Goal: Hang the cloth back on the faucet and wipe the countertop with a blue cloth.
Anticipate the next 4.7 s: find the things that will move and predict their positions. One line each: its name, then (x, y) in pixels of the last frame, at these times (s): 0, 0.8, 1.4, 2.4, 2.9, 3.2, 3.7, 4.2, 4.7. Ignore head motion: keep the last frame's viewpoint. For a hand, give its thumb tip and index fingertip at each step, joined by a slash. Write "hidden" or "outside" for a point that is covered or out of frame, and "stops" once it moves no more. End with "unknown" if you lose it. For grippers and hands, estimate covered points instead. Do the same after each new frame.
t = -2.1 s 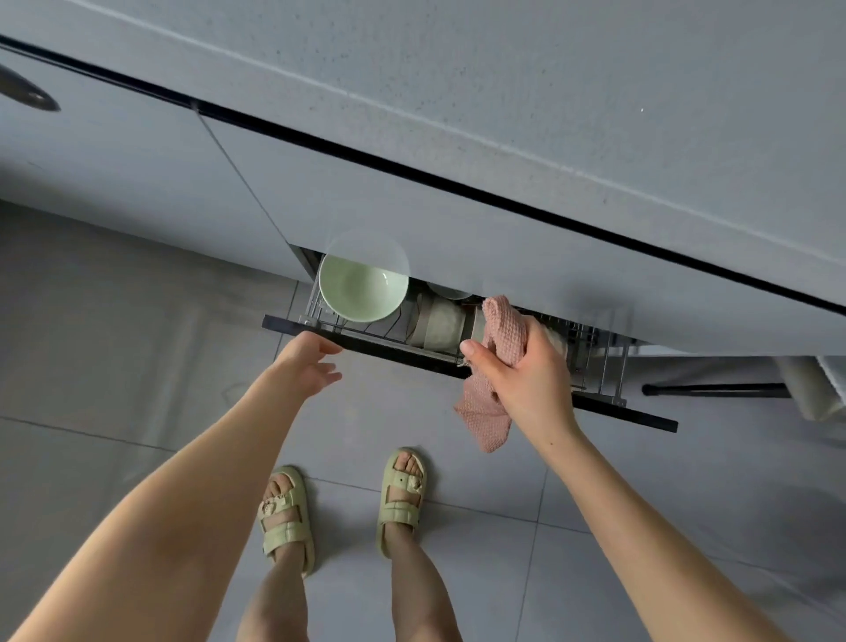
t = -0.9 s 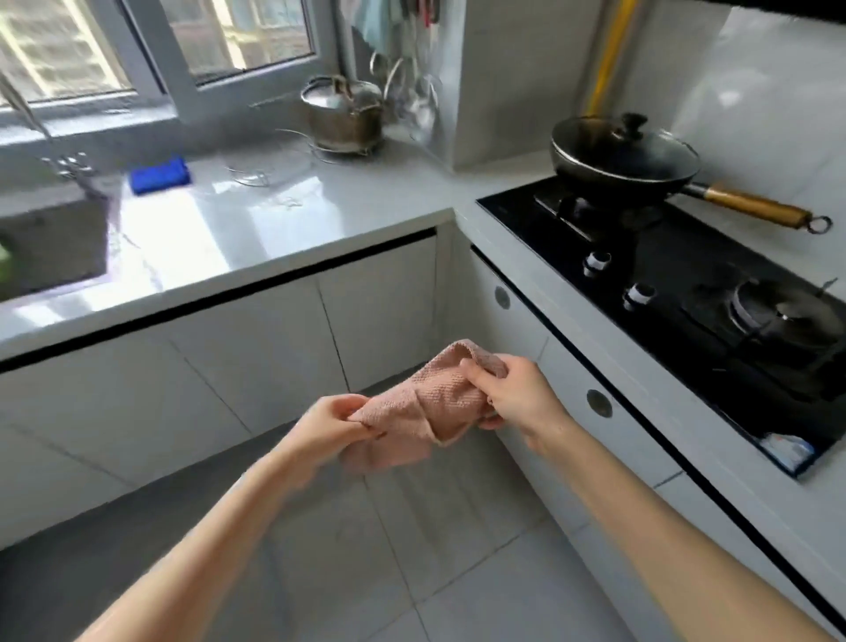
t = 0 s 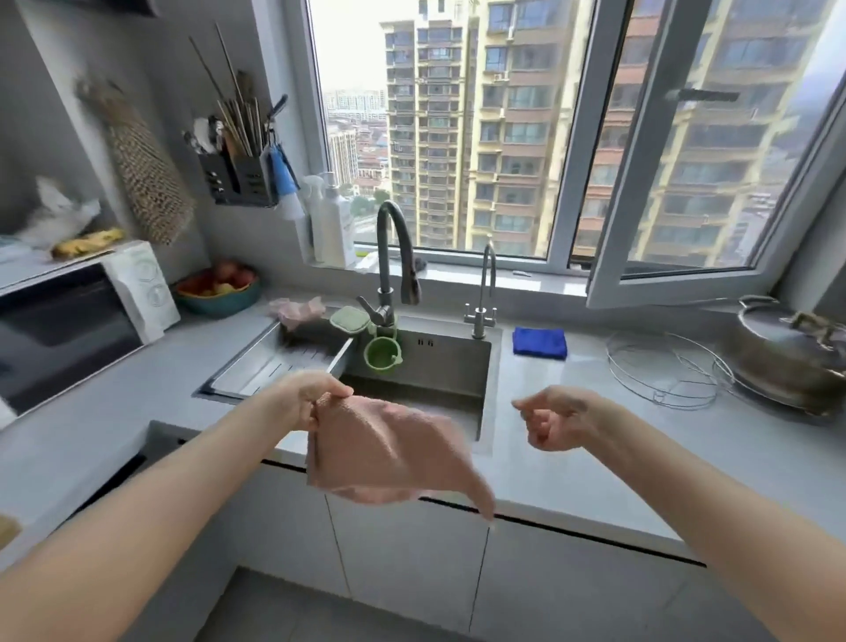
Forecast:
pink cloth: (390, 450) (332, 284) (399, 217) (390, 236) (390, 236) (390, 236) hidden hidden hidden
blue cloth: (539, 343) (539, 343) (539, 343) (539, 343) (531, 340) (529, 324) (692, 463) (575, 428) (596, 427)
left hand: (349, 403)/(345, 402) (314, 214)/(316, 206) (342, 167)/(340, 168) (483, 205)/(488, 203) (468, 253)/(473, 246) (464, 266)/(470, 260) (473, 337)/(481, 333) (441, 381)/(449, 378) (454, 371)/(461, 367)
right hand: (510, 416)/(520, 409) (355, 276)/(346, 280) (436, 188)/(427, 182) (547, 295)/(542, 292) (536, 350)/(522, 335) (541, 332)/(535, 322) (684, 451)/(695, 453) (561, 431)/(587, 424) (610, 419)/(616, 420)

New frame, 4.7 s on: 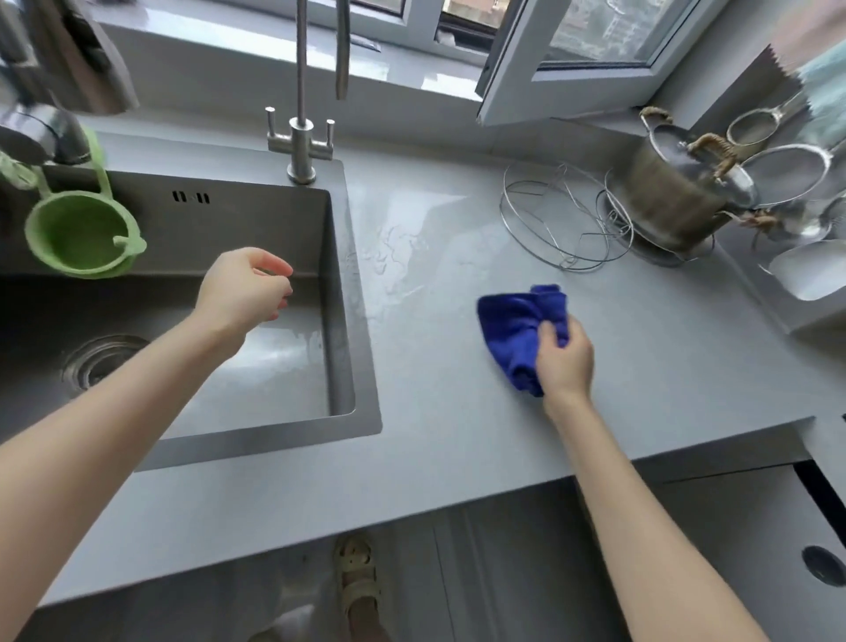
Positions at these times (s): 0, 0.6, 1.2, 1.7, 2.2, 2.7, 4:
blue cloth: (520, 335) (489, 276) (502, 267) (345, 200) (341, 345) (448, 327) (563, 387)
left hand: (281, 283)/(294, 270) (317, 260)/(327, 243) (268, 255)/(275, 239) (239, 253)/(244, 236) (208, 260)/(221, 245) (233, 257)/(246, 244) (199, 300)/(215, 288)
right hand: (544, 325)/(545, 320) (483, 285)/(497, 264) (490, 266)/(510, 250) (345, 211)/(335, 195) (367, 346)/(334, 333) (452, 305)/(451, 274) (556, 384)/(576, 363)

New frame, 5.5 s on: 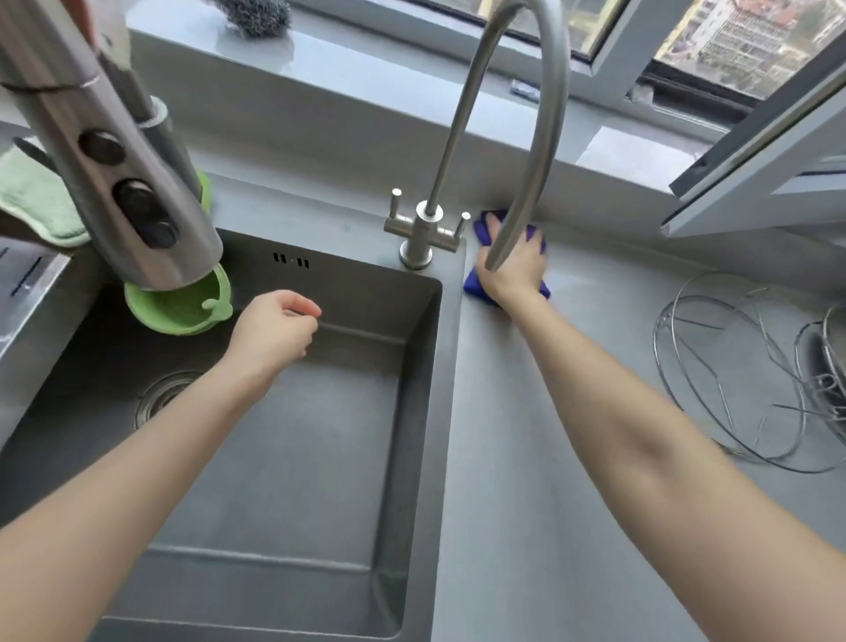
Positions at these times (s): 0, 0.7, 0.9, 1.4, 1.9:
blue cloth: (504, 257) (568, 589) (611, 585) (564, 422) (508, 261)
left hand: (305, 319)/(321, 311) (340, 351)/(360, 344) (348, 362)/(369, 358) (366, 335)/(387, 332) (358, 295)/(377, 292)
right hand: (493, 252)/(491, 227) (579, 598)/(524, 541) (594, 568)/(613, 487) (531, 441)/(527, 401) (481, 279)/(470, 245)

